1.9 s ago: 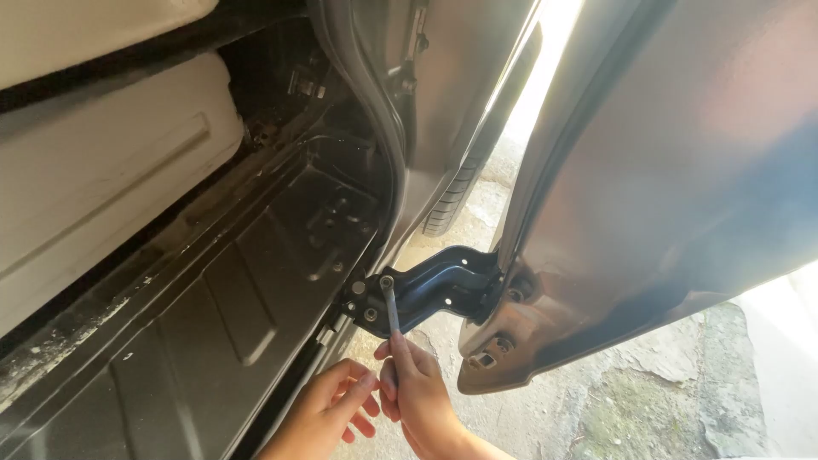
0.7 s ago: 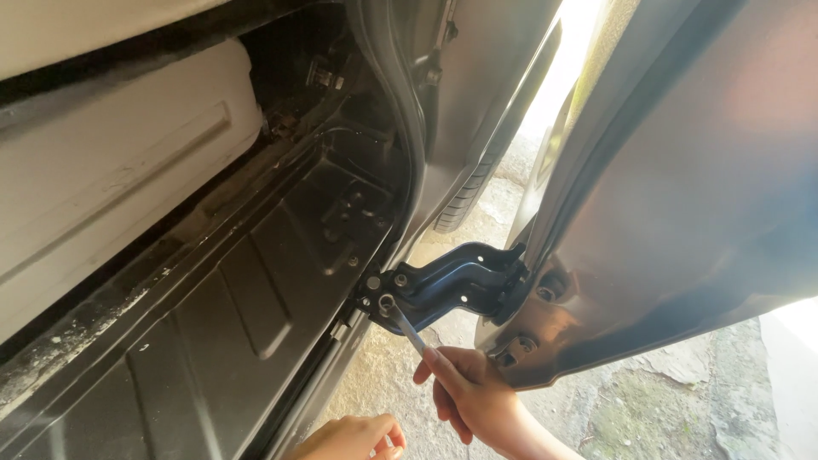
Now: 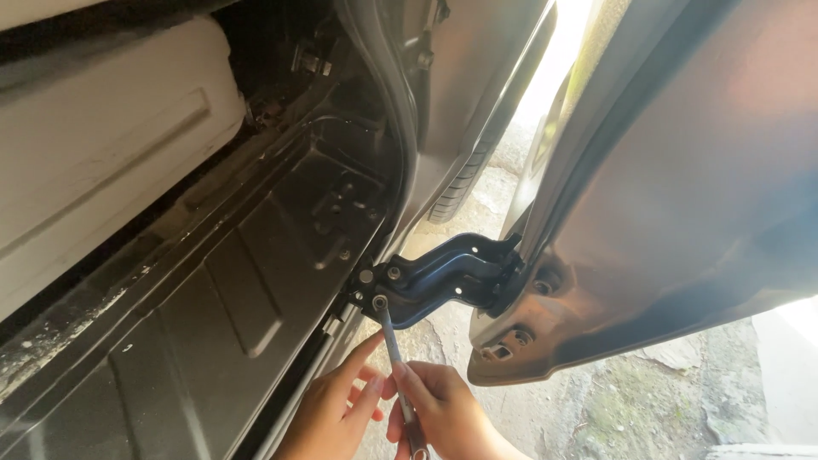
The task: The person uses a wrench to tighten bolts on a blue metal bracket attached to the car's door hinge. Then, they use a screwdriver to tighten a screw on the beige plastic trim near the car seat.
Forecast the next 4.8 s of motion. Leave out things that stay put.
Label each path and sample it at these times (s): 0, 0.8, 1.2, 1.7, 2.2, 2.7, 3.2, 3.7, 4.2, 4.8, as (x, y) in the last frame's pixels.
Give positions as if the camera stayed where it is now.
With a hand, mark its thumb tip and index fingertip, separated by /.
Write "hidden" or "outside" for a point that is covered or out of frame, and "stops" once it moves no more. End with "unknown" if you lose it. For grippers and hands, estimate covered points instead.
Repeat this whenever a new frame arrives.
silver double-ended ring wrench: (399, 373) (367, 374) (366, 375) (385, 373) (382, 370) (387, 360) (466, 352) (515, 360) (503, 355) (456, 341)
left hand: (381, 383)/(386, 331) (331, 375)/(372, 356) (358, 352)/(365, 379) (373, 357)/(388, 378) (369, 353)/(385, 377) (360, 348)/(388, 374) (373, 361)/(396, 376) (385, 382)/(393, 391) stops
right hand: (398, 363)/(387, 399) (367, 361)/(347, 392) (362, 357)/(340, 389) (380, 356)/(356, 384) (373, 351)/(353, 381) (391, 374)/(363, 394) (470, 367)/(437, 367) (515, 363)/(482, 374) (501, 360)/(469, 372) (463, 346)/(428, 360)

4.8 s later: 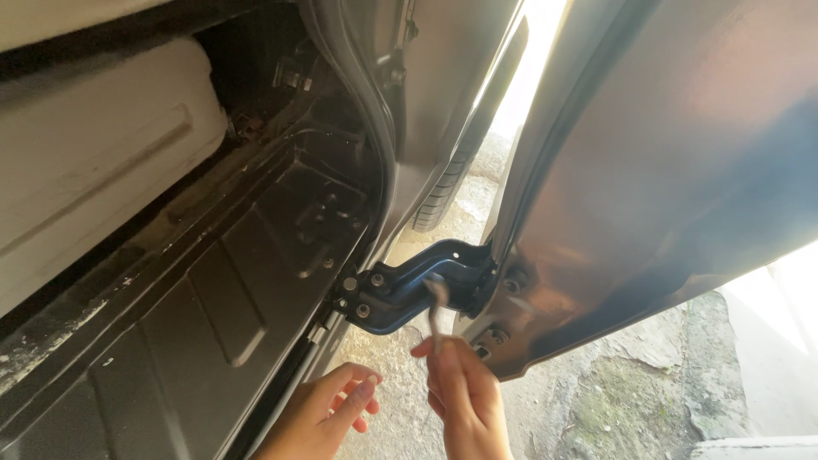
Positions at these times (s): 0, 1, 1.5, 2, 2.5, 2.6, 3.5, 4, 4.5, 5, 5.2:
silver double-ended ring wrench: (438, 342) (403, 374) (400, 372) (391, 372) (400, 351) (401, 345) outside outside (371, 380) (382, 355) (377, 351)
left hand: (371, 382)/(378, 391) (364, 378)/(373, 372) (362, 405)/(366, 332) (354, 410)/(363, 329) (359, 409)/(362, 332) (360, 410)/(364, 331) (343, 453)/outside (276, 432)/(290, 419) (362, 346)/(396, 348) (369, 328)/(402, 341) (357, 326)/(395, 346)
right hand: (445, 347)/(412, 362) (389, 349)/(369, 347) (388, 345)/(370, 357) (383, 344)/(361, 365) (396, 342)/(376, 354) (400, 335)/(375, 345) outside outside (386, 415)/(365, 364) (394, 388)/(374, 341) (388, 390)/(372, 339)

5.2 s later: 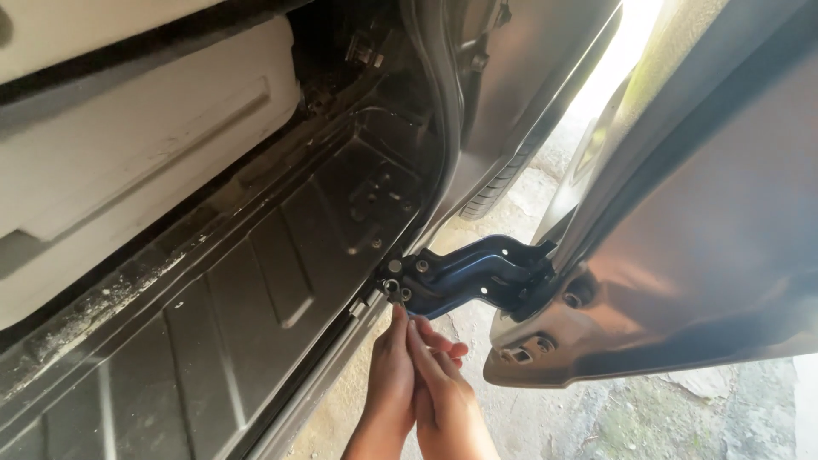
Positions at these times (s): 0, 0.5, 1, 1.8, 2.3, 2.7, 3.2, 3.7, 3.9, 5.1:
silver double-ended ring wrench: (413, 335) (425, 341) (425, 341) (425, 340) (423, 341) (423, 346) (421, 345) (427, 347) (416, 332) (445, 316)
left hand: (397, 308)/(430, 332) (415, 310)/(447, 344) (416, 304)/(444, 333) (418, 311)/(445, 329) (412, 313)/(437, 330) (412, 315)/(433, 343) (412, 311)/(431, 347) (420, 317)/(439, 350) (407, 303)/(427, 330) (437, 301)/(457, 320)
right hand: (419, 373)/(409, 322) (435, 389)/(418, 325) (434, 382)/(420, 324) (427, 372)/(421, 325) (419, 364)/(411, 328) (420, 365)/(411, 336) (419, 364)/(398, 352) (429, 369)/(411, 346) (414, 350)/(390, 338) (450, 337)/(427, 318)

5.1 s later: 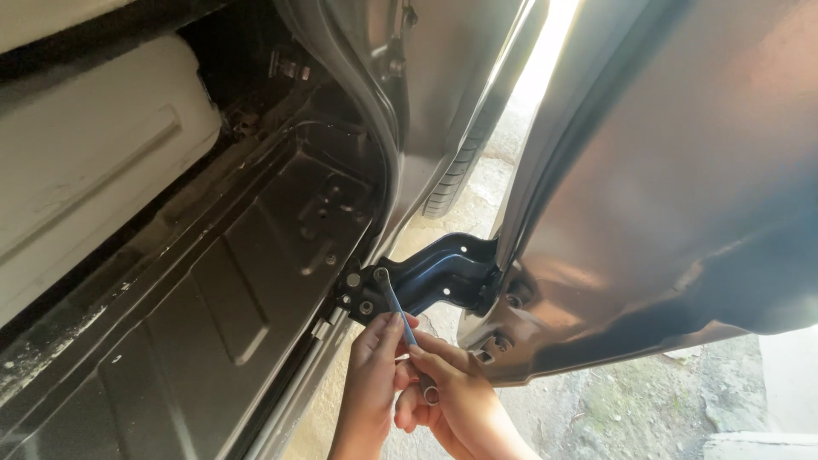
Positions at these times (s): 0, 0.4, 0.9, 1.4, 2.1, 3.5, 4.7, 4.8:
silver double-ended ring wrench: (405, 330) (401, 325) (399, 326) (400, 327) (390, 334) (350, 319) (382, 392) (393, 406)
left hand: (395, 315)/(419, 332) (396, 313)/(421, 325) (394, 317)/(413, 333) (394, 321)/(417, 349) (383, 329)/(403, 353) (352, 310)/(375, 332) (360, 374)/(352, 385) (380, 395)/(352, 440)
right hand: (412, 352)/(387, 335) (407, 348)/(385, 330) (405, 352)/(382, 330) (405, 353)/(385, 357) (383, 355)/(376, 394) (361, 341)/(343, 347) (418, 369)/(380, 388) (424, 355)/(402, 379)

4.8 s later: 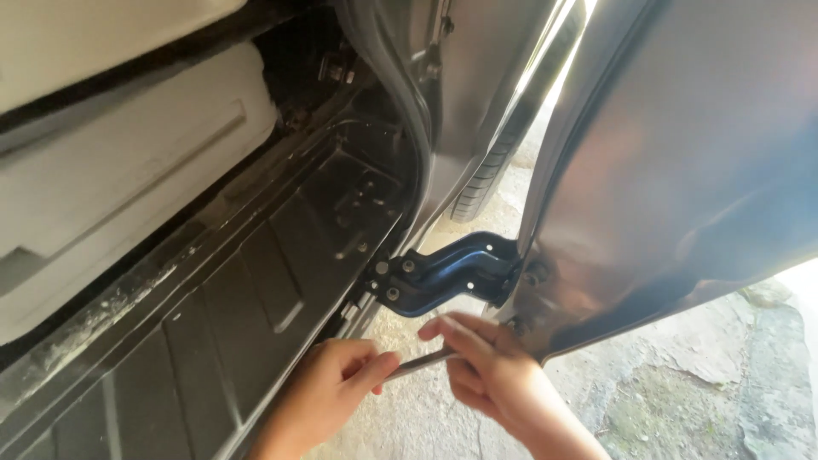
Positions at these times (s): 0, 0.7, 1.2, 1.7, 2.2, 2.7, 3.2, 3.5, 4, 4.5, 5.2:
silver double-ended ring wrench: (412, 365) (378, 294) (369, 294) (365, 294) (370, 291) (383, 297) (382, 297) (377, 297) (378, 297) (378, 293) (391, 329)
left hand: (400, 356)/(373, 393) (385, 313)/(404, 353) (382, 313)/(394, 340) (382, 331)/(380, 349) (371, 314)/(377, 347) (389, 318)/(403, 349) (392, 320)/(407, 339) (377, 312)/(396, 342) (381, 309)/(391, 334) (381, 308)/(404, 343) (427, 373)/(429, 362)
right hand: (442, 321)/(421, 341) (370, 278)/(368, 306) (359, 272)/(359, 303) (357, 276)/(369, 264) (370, 282)/(355, 284) (371, 273)/(371, 283) (365, 265)/(368, 291) (361, 265)/(356, 292) (365, 261)/(356, 287) (363, 263)/(362, 289) (374, 314)/(367, 330)

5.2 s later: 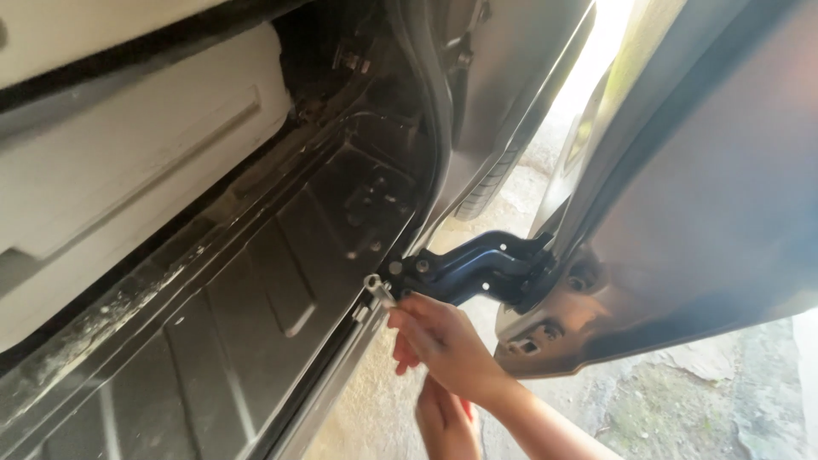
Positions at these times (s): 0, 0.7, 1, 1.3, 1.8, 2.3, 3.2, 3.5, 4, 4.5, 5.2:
silver double-ended ring wrench: (417, 332) (441, 351) (439, 348) (437, 356) (435, 357) (428, 349) (431, 362) (436, 352) (430, 353) stops
left hand: (444, 376)/(444, 364) (456, 382)/(484, 421) (457, 390)/(490, 415) (470, 409)/(460, 398) (452, 408)/(460, 398) (359, 371)/(392, 381) (399, 319)/(396, 301) (429, 327)/(414, 295) (422, 319)/(401, 285) stops
right hand: (398, 317)/(390, 334) (427, 312)/(419, 336) (424, 306)/(412, 335) (422, 312)/(411, 340) (418, 317)/(408, 343) (507, 293)/(427, 372) (432, 367)/(408, 364) (438, 353)/(416, 354) (429, 351)/(410, 363) (427, 348)/(401, 336) (429, 349)/(400, 335)

